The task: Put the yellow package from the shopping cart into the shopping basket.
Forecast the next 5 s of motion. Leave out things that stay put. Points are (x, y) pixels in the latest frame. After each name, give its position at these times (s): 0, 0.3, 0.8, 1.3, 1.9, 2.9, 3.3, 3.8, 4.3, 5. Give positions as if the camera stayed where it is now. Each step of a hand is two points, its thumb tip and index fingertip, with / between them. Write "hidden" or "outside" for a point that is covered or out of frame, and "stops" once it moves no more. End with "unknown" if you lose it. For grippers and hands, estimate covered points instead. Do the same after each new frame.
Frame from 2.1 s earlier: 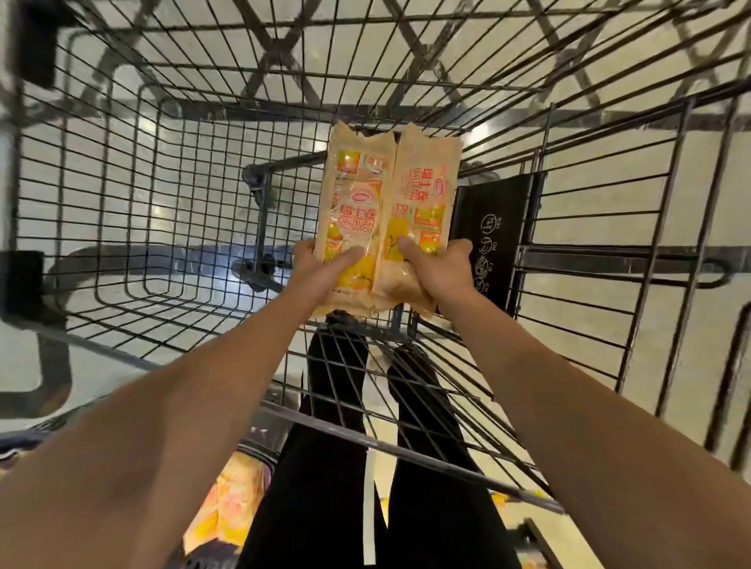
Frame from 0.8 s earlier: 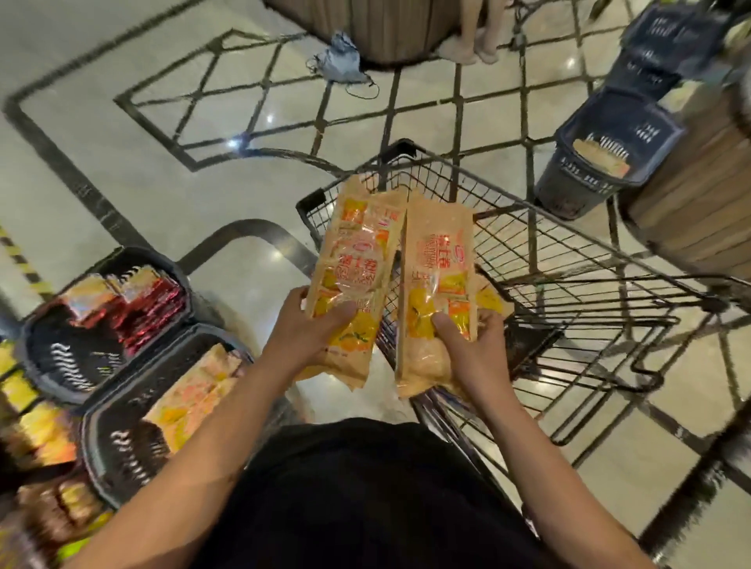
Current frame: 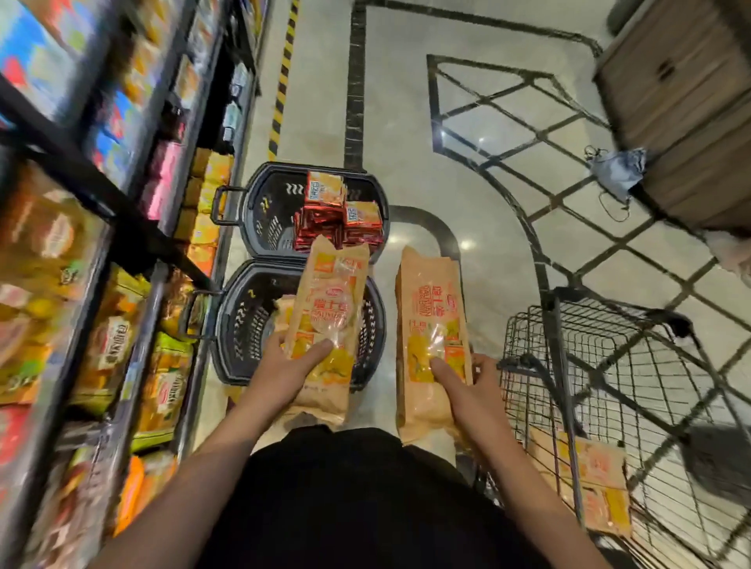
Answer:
yellow Swiss roll package: (325, 327) (278, 332) (301, 330) (307, 340) (302, 330) (323, 326) stops
yellow Swiss roll package: (433, 340) (379, 316) (367, 288) (332, 296) (314, 302) (329, 303) stops
left hand: (330, 342)/(303, 334) (286, 339)/(266, 349) (299, 317)/(297, 354) (311, 331)/(312, 360) (325, 329)/(320, 346) (327, 302)/(299, 308) (329, 253)/(289, 241) (337, 235)/(308, 201) (507, 322)/(492, 280) (652, 483)/(642, 436)
right hand: (431, 364)/(456, 356) (383, 332)/(410, 325) (369, 290)/(386, 277) (340, 300)/(347, 285) (337, 310)/(338, 297) (359, 272)/(354, 264) (374, 251)/(368, 226) (392, 254)/(408, 231) (537, 374)/(561, 364) (652, 520)/(649, 530)

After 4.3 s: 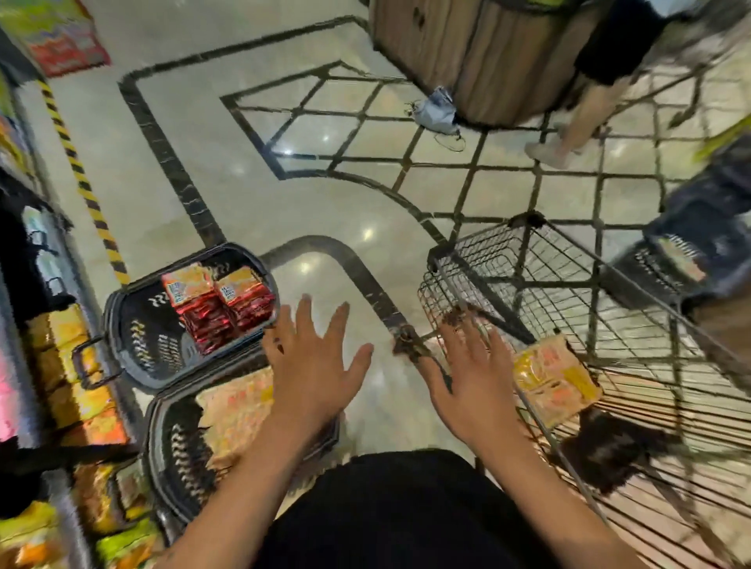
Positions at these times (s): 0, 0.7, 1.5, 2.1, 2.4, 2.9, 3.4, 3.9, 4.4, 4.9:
yellow Swiss roll package: (541, 361) (541, 361) (541, 361) (544, 362) (536, 364) (533, 362) (567, 361) (615, 326) (439, 332) (249, 414)
yellow Swiss roll package: (566, 394) (566, 394) (566, 394) (560, 394) (561, 394) (568, 391) (608, 395) (640, 388) (552, 335) (344, 344)
left hand: (369, 340)/(343, 304) (564, 370)/(542, 334) (516, 380)/(510, 347) (536, 382)/(504, 367) (529, 386)/(498, 366) (528, 381)/(500, 359) (577, 365)/(541, 362) (608, 336)/(598, 334) (437, 346)/(434, 351) (249, 415)/(250, 412)
right hand: (425, 359)/(444, 331) (585, 394)/(593, 397) (537, 399)/(537, 413) (531, 403)/(537, 429) (535, 401)/(537, 416) (545, 398)/(549, 408) (605, 407)/(606, 429) (648, 414)/(645, 417) (575, 372)/(571, 352) (365, 363)/(376, 334)

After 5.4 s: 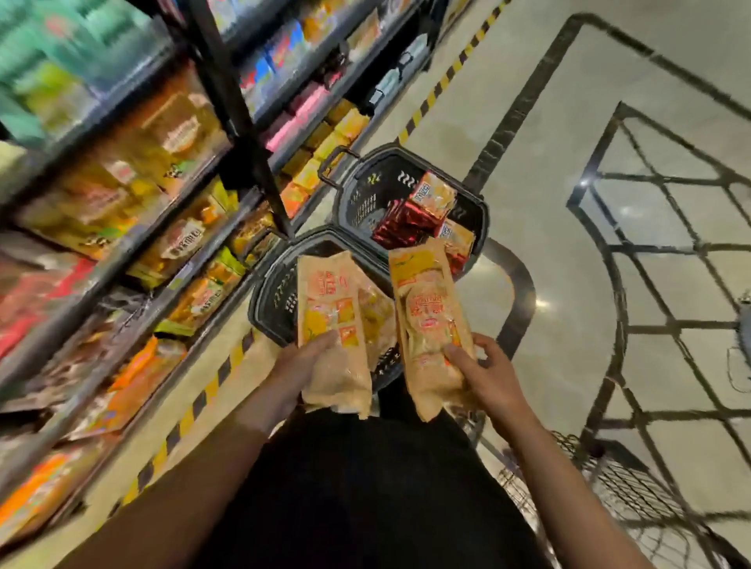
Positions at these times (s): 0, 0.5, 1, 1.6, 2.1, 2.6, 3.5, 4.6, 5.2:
yellow Swiss roll package: (333, 332) (347, 333) (342, 317) (346, 319) (347, 317) (347, 317) (347, 317) (348, 323) (332, 322)
yellow Swiss roll package: (433, 326) (391, 297) (368, 292) (371, 292) (373, 290) (373, 290) (373, 290) (371, 299) (370, 309)
left hand: (341, 327)/(335, 339) (354, 326)/(349, 345) (360, 326)/(355, 328) (368, 324)/(356, 335) (353, 320)/(322, 327) (356, 324)/(321, 317) (327, 328)/(308, 310) (358, 332)/(345, 339) (338, 322)/(341, 328)
right hand: (445, 344)/(460, 334) (407, 305)/(416, 294) (385, 307)/(392, 292) (395, 308)/(395, 296) (390, 298)/(397, 280) (404, 307)/(411, 291) (379, 335)/(398, 335) (381, 316)/(400, 312) (376, 323)/(384, 326)

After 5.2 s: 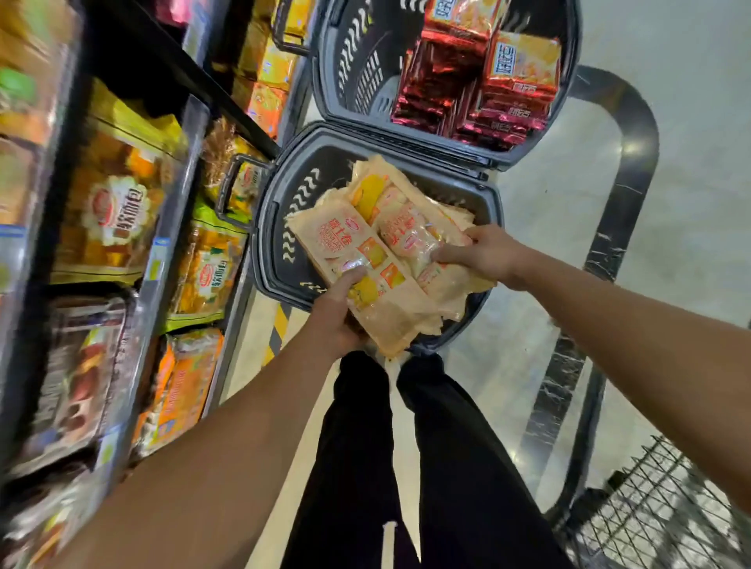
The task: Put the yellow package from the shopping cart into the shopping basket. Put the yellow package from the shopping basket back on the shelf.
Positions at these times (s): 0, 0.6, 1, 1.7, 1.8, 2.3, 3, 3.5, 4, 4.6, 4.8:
yellow Swiss roll package: (360, 272) (115, 434) hidden hidden hidden hidden hidden hidden hidden hidden hidden
yellow Swiss roll package: (413, 235) (335, 331) hidden hidden hidden hidden hidden hidden hidden hidden hidden
left hand: (369, 270)/(378, 275) (108, 421)/(172, 381) unknown
right hand: (429, 254)/(443, 253) (412, 405)/(425, 352) unknown

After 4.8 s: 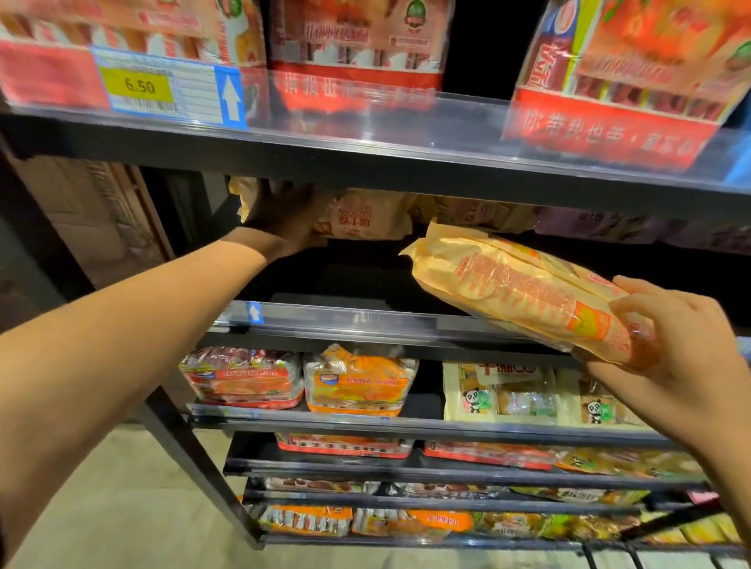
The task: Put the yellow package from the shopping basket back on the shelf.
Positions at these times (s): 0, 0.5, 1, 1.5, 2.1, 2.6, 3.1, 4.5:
yellow Swiss roll package: (528, 293) (513, 266) (469, 251) (479, 236) (481, 227) (494, 227) (490, 224) (488, 229)
left hand: (326, 244)/(332, 180) (362, 317)/(340, 309) (354, 329)/(336, 307) (345, 332)/(333, 304) (344, 331)/(336, 305) (344, 331)/(332, 301) (348, 328)/(334, 303) (322, 260)/(312, 230)
right hand: (584, 370)/(606, 306) (564, 301)/(574, 251) (516, 281)/(535, 261) (453, 267)/(477, 262) (425, 269)/(422, 241) (448, 279)/(452, 250) (441, 264)/(468, 262) (444, 257)/(462, 227)

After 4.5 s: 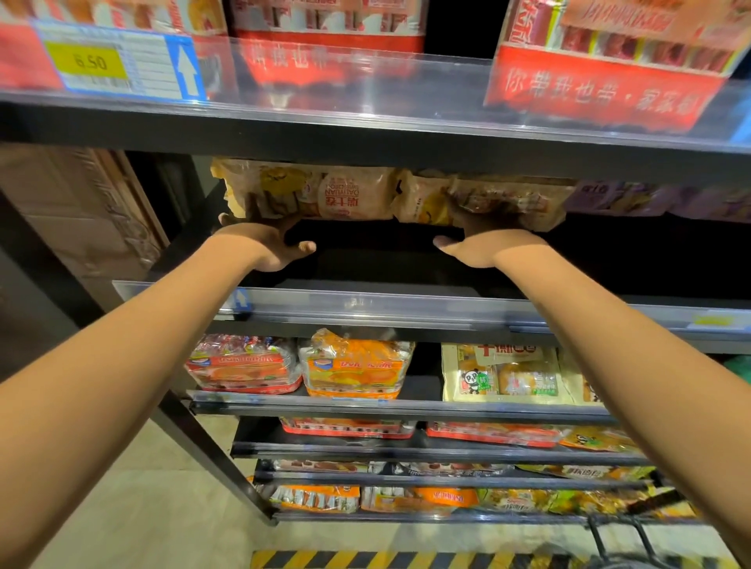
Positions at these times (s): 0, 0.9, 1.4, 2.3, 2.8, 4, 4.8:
left hand: (311, 244)/(301, 214) (436, 291)/(412, 260) (657, 537)/(610, 460) outside outside outside outside
right hand: (436, 236)/(455, 204) (497, 290)/(513, 251) (717, 549)/(719, 486) outside outside outside outside

